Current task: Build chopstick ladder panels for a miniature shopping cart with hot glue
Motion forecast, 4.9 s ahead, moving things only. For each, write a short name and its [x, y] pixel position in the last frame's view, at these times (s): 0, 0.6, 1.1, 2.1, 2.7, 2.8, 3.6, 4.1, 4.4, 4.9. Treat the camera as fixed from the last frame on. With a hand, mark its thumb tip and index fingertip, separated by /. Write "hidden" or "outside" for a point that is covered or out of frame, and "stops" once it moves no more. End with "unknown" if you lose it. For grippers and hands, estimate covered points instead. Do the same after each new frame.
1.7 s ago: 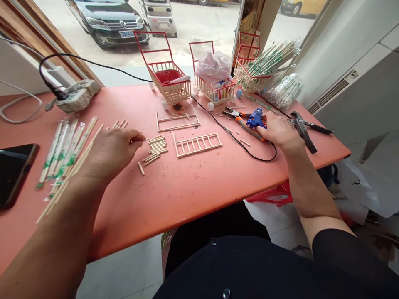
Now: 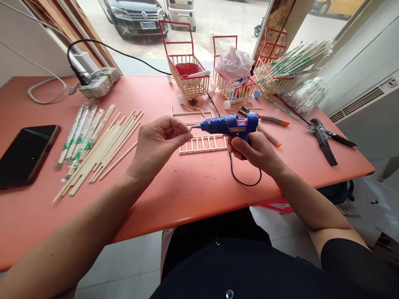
blue hot glue gun: [233, 126] [233, 126] [234, 126] [238, 126] [232, 133] [232, 133] [232, 133] [231, 133] [232, 132] [244, 122]
short chopstick piece: [190, 130] [190, 129] [191, 130] [186, 128] [182, 124] [182, 125] [183, 125] [183, 125] [184, 125] [189, 131]
left hand: [193, 138]/[185, 133] [193, 136]/[184, 132] [193, 137]/[185, 134] [194, 135]/[187, 135] [181, 126]/[181, 129] [181, 126]/[182, 129] [187, 126]/[182, 129] [187, 123]/[180, 129] [192, 121]/[183, 131] [197, 128]/[184, 130]
right hand: [227, 137]/[233, 151] [227, 140]/[237, 151] [227, 138]/[237, 151] [233, 138]/[235, 151] [226, 146]/[232, 154] [225, 146]/[233, 154] [224, 146]/[232, 152] [223, 146]/[232, 152] [224, 145]/[233, 150] [232, 135]/[236, 137]

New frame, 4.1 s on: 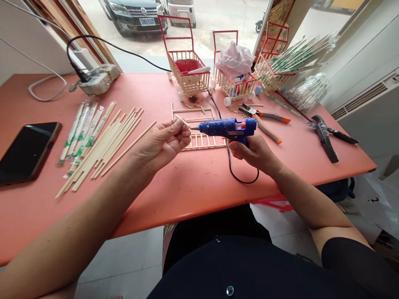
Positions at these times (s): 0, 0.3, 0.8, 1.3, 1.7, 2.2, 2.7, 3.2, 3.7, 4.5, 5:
blue hot glue gun: [231, 129] [232, 128] [244, 117] [278, 123] stops
short chopstick piece: [183, 121] [184, 122] [189, 128] [192, 131] [198, 137] [205, 143] [207, 146] [221, 130] [230, 120] [222, 130] [220, 130]
left hand: [187, 120]/[180, 125] [192, 118]/[183, 128] [197, 124]/[184, 126] [200, 131]/[191, 133] [205, 139]/[196, 139] [215, 145]/[202, 146] [217, 151]/[203, 151] [207, 140]/[199, 141] [200, 134]/[203, 135] [202, 132]/[207, 135] [205, 132]/[210, 135]
right hand: [223, 142]/[232, 148] [224, 141]/[233, 147] [233, 131]/[237, 134] [271, 131]/[278, 126] [281, 122]/[284, 115] [199, 144]/[208, 146] [201, 148]/[209, 150] [216, 133]/[223, 134] [225, 123]/[230, 126] [223, 133]/[225, 133] [224, 131]/[221, 132]

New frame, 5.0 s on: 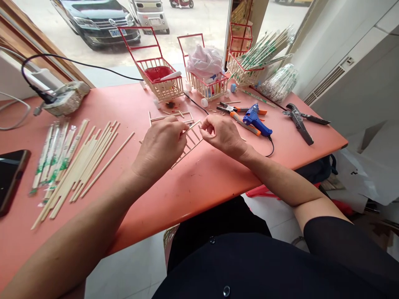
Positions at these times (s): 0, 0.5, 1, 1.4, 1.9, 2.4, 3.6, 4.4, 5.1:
right hand: [205, 131]/[202, 132] [206, 130]/[201, 132] [204, 130]/[201, 133] [197, 124]/[205, 122] [195, 139]/[205, 136] [195, 139]/[206, 137] [196, 139]/[203, 137] [194, 138]/[205, 138] [193, 139]/[206, 139]

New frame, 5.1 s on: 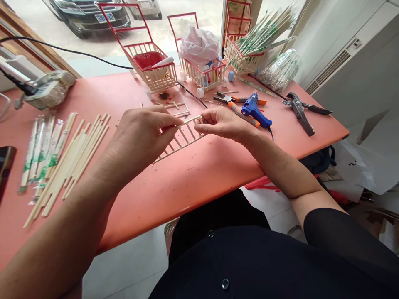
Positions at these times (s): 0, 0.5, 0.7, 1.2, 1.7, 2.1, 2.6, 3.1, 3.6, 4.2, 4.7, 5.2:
left hand: [175, 122]/[185, 130] [177, 122]/[188, 126] [177, 121]/[188, 127] [179, 123]/[195, 127] [177, 124]/[195, 127] [179, 125]/[194, 128] [178, 124]/[194, 127] [175, 123]/[189, 125] [175, 123]/[189, 126] [174, 124]/[188, 126] [174, 124]/[189, 126] [171, 124]/[180, 123]
right hand: [188, 131]/[203, 131] [190, 131]/[201, 131] [192, 129]/[200, 130] [193, 130]/[200, 130] [194, 132]/[200, 132] [193, 131]/[199, 132] [191, 130]/[198, 129] [189, 133]/[195, 128] [188, 135]/[191, 128] [187, 134]/[196, 126] [183, 132]/[197, 127] [184, 105]/[199, 120]

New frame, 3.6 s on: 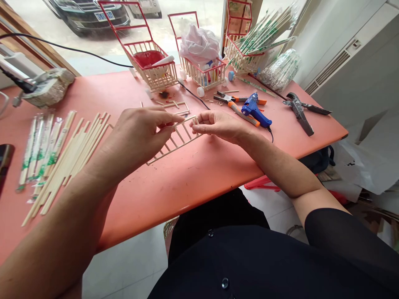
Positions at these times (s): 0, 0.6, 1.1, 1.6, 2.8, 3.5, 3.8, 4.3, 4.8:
chopstick ladder panel with rungs: [170, 139] [169, 139] [169, 138] [167, 137] [166, 137] [169, 133] [172, 127] [171, 124] [148, 114]
short chopstick piece: [192, 126] [192, 126] [192, 125] [192, 125] [191, 125] [192, 123] [194, 121] [195, 118] [186, 107]
left hand: [175, 122]/[189, 125] [174, 122]/[188, 125] [174, 123]/[189, 125] [172, 122]/[180, 122] [173, 124]/[183, 123] [175, 116]/[183, 115] [167, 127]/[170, 122] [196, 134]/[193, 132] [191, 117]/[184, 122]
right hand: [188, 134]/[191, 127] [187, 133]/[196, 125] [183, 131]/[197, 126] [184, 104]/[199, 120] [185, 130]/[198, 130] [185, 129]/[201, 129] [189, 128]/[206, 126] [187, 125]/[201, 123] [179, 116]/[194, 117]

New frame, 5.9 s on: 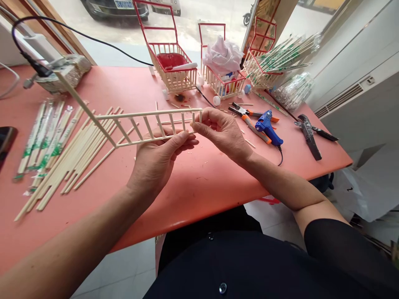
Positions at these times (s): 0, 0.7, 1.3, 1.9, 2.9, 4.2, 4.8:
chopstick ladder panel with rungs: [153, 126] [154, 128] [155, 129] [156, 131] [157, 131] stops
left hand: [195, 131]/[190, 134] [196, 133]/[191, 137] [195, 135]/[191, 139] [195, 137]/[191, 139] [198, 136]/[189, 141] [200, 137]/[192, 141] [200, 138]/[193, 141]
right hand: [184, 123]/[197, 129] [184, 128]/[199, 131] [186, 129]/[206, 130] [183, 127]/[204, 130] stops

